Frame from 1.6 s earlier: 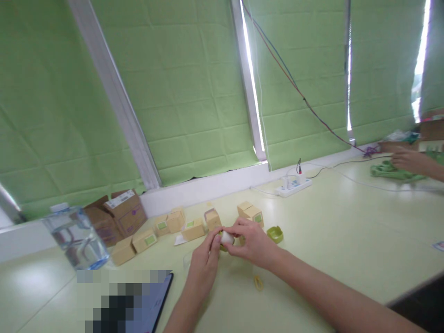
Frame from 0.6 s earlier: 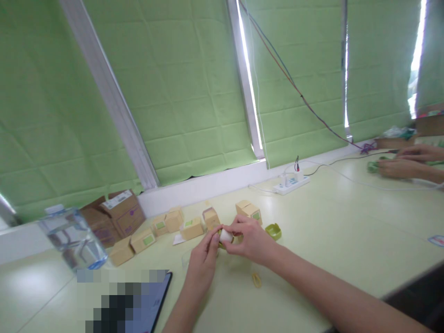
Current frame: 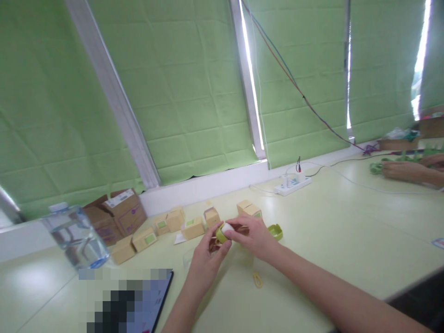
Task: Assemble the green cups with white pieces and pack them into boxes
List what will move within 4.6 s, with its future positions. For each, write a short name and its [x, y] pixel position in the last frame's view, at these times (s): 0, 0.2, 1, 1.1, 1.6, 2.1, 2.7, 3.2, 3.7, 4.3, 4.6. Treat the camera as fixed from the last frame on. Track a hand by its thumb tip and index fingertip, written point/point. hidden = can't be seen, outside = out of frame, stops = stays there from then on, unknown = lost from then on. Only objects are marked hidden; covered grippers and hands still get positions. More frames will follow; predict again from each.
green cup with yellow loop: [221, 235] [217, 233] [176, 233] [177, 232] [205, 233] [215, 234] [223, 235] [224, 236] [225, 235] [216, 236] [222, 237]
white piece: [227, 229] [223, 229] [183, 228] [185, 228] [213, 231] [223, 231] hidden hidden hidden hidden hidden
clear plastic cover: [189, 258] [189, 258] [189, 258] [192, 266] [214, 247] [225, 235] [227, 236] [227, 241] [228, 240] [223, 242] [232, 240]
left hand: [230, 241]/[224, 224] [225, 237]/[219, 223] [186, 229]/[176, 222] [187, 229]/[179, 222] [211, 232]/[206, 223] [220, 236]/[215, 227] [222, 237]/[223, 226] [224, 240]/[221, 231] [224, 240]/[222, 229] [221, 236]/[214, 228] [212, 226]/[211, 223]
right hand: [226, 233]/[224, 225] [228, 231]/[222, 227] [198, 272]/[194, 255] [195, 276]/[194, 260] [220, 255]/[215, 229] [228, 226]/[226, 222] [228, 226]/[223, 224] [222, 253]/[215, 227] [224, 248]/[216, 224] [221, 255]/[214, 227] [223, 254]/[217, 227]

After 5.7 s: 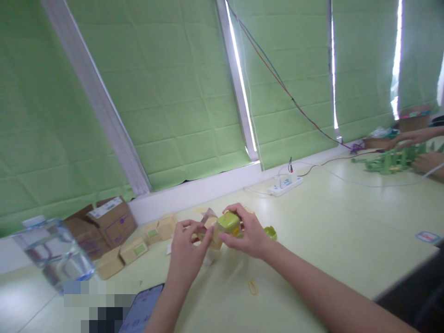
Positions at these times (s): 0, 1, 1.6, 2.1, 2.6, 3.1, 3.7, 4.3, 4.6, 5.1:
green cup with yellow loop: [228, 222] [226, 233] [226, 232] [223, 235] [226, 250] [226, 251] hidden hidden hidden hidden
clear plastic cover: [234, 231] [233, 242] [232, 240] [227, 244] hidden hidden hidden hidden hidden hidden
small tan box with green label: [212, 230] [222, 262] [228, 263] [231, 265] [229, 261] stops
left hand: [212, 228]/[208, 231] [220, 259]/[226, 252] [222, 262]/[220, 247] [224, 263]/[218, 250] [222, 263]/[220, 244] [217, 251]/[224, 247] [216, 249]/[214, 237] [218, 252]/[220, 246] [218, 254]/[221, 252] [219, 253]/[222, 259]
right hand: [221, 238]/[225, 217] [222, 244]/[219, 230] [221, 241]/[219, 228] [214, 258]/[217, 229] [224, 228]/[225, 234] [225, 236]/[221, 237] [225, 242]/[224, 229] [227, 241]/[223, 244] [226, 243]/[223, 245] [227, 248]/[217, 245]

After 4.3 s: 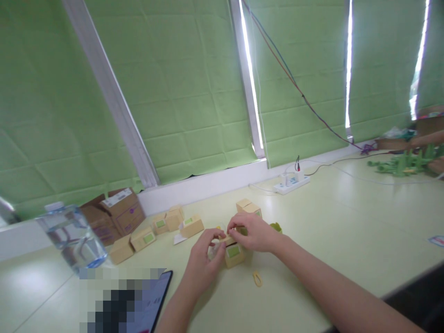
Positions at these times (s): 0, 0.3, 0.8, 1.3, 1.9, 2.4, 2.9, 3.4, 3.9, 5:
small tan box with green label: [233, 253] [234, 253] [233, 253] [233, 251] [224, 227] [226, 213] [231, 220] [230, 216] stops
yellow loop: [257, 278] [257, 278] [257, 278] [257, 278] [257, 278] [257, 278] [257, 278] [251, 279] [276, 224] [244, 225]
green cup: [276, 228] [276, 228] [276, 228] [276, 228] [276, 228] [276, 228] [276, 228] [276, 228] [276, 228] [216, 234]
left hand: [224, 243]/[227, 238] [224, 245]/[227, 244] [226, 244]/[228, 250] [232, 250]/[233, 235] [216, 234]/[211, 221] [212, 244]/[213, 235] [214, 252]/[216, 237] [214, 245]/[212, 229] [214, 243]/[213, 229] [223, 241]/[215, 230]
right hand: [233, 233]/[230, 236] [233, 235]/[230, 237] [234, 240]/[223, 237] [235, 229]/[230, 234] [227, 230]/[225, 213] [221, 208]/[226, 200] [232, 214]/[231, 209] [258, 283]/[255, 276] [281, 225]/[274, 227] [231, 235]/[224, 238]

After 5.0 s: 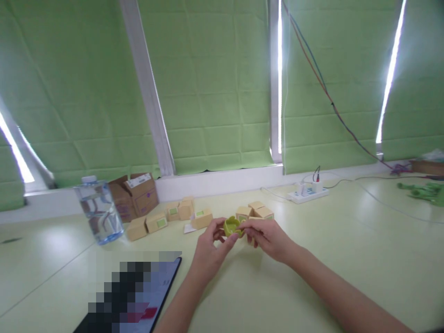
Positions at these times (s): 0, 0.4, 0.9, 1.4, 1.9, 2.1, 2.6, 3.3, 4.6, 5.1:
yellow loop: [258, 225] [245, 222] [245, 221] [242, 228] [240, 232] hidden hidden hidden [236, 231] [235, 233]
green cup: [232, 228] [233, 228] [235, 226] [237, 230] [241, 235] [242, 237] [241, 237] [242, 233] [239, 232] [247, 234]
left hand: [236, 236]/[229, 224] [236, 236]/[229, 222] [237, 237]/[230, 221] [240, 240]/[234, 225] [244, 246]/[239, 229] [246, 249]/[242, 231] [244, 250]/[241, 233] [244, 245]/[242, 228] [233, 232]/[234, 224] [237, 232]/[234, 226]
right hand: [246, 232]/[238, 233] [246, 226]/[239, 219] [244, 227]/[244, 216] [243, 233]/[240, 227] [241, 237]/[238, 232] [242, 241]/[239, 239] [239, 243]/[239, 243] [243, 238]/[243, 236] [247, 226]/[243, 224] [252, 231]/[244, 230]

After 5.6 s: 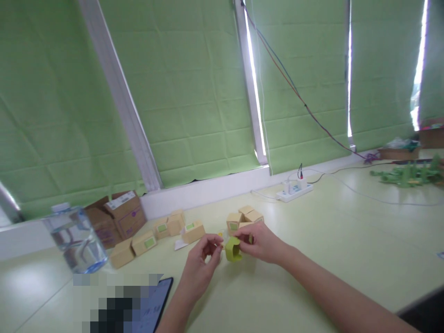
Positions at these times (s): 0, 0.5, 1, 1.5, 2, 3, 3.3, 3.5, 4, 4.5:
yellow loop: [223, 247] [222, 254] hidden hidden hidden [213, 245] [213, 243] [213, 244] hidden hidden
green cup: [233, 249] [232, 255] [235, 272] [235, 272] [234, 272] [224, 242] [222, 240] [222, 241] [221, 240] [224, 242]
white piece: hidden [216, 257] [212, 249] [227, 244] [234, 231] [231, 238] stops
left hand: [222, 246]/[221, 244] [215, 247]/[216, 241] [216, 251]/[216, 244] [229, 253]/[227, 240] [238, 283]/[237, 259] [227, 251]/[222, 233] [225, 249]/[221, 230] [225, 250]/[221, 232] [224, 246]/[222, 233] [225, 242]/[228, 232]
right hand: [239, 244]/[231, 244] [238, 251]/[229, 251] [239, 261]/[238, 270] [230, 246]/[224, 245] [235, 236]/[228, 224] [230, 241]/[228, 233] [230, 242]/[230, 231] [228, 246]/[231, 235] [226, 249]/[225, 231] [227, 249]/[222, 236]

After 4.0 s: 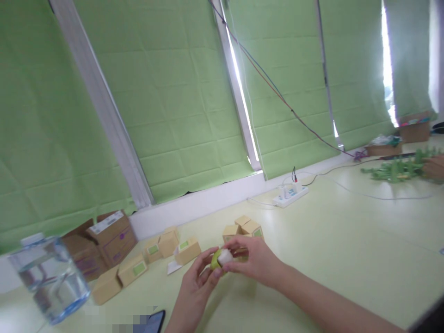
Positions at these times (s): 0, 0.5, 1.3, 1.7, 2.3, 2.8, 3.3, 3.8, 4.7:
green cup: [217, 261] [220, 264] [220, 268] [218, 267] [218, 268] [193, 270] [195, 276] [194, 276] [188, 275]
white piece: [225, 257] [227, 260] [226, 265] [225, 268] [225, 265] [199, 264] [199, 277] [199, 278] [195, 271]
clear plastic cover: [218, 259] [218, 259] [218, 259] [218, 259] [218, 259] [218, 259] [219, 258] [217, 269] [227, 262]
left hand: [220, 268]/[218, 252] [222, 263]/[225, 250] [216, 261]/[222, 251] [217, 261]/[222, 251] [217, 259]/[223, 250] [193, 256]/[198, 251] [200, 260]/[203, 254] [200, 260]/[203, 256] [190, 263]/[192, 258]
right hand: [223, 271]/[221, 250] [224, 271]/[218, 256] [225, 273]/[216, 261] [225, 277]/[216, 264] [225, 274]/[216, 259] [228, 263]/[219, 241] [225, 279]/[220, 261] [226, 279]/[222, 274] [229, 277]/[218, 247]

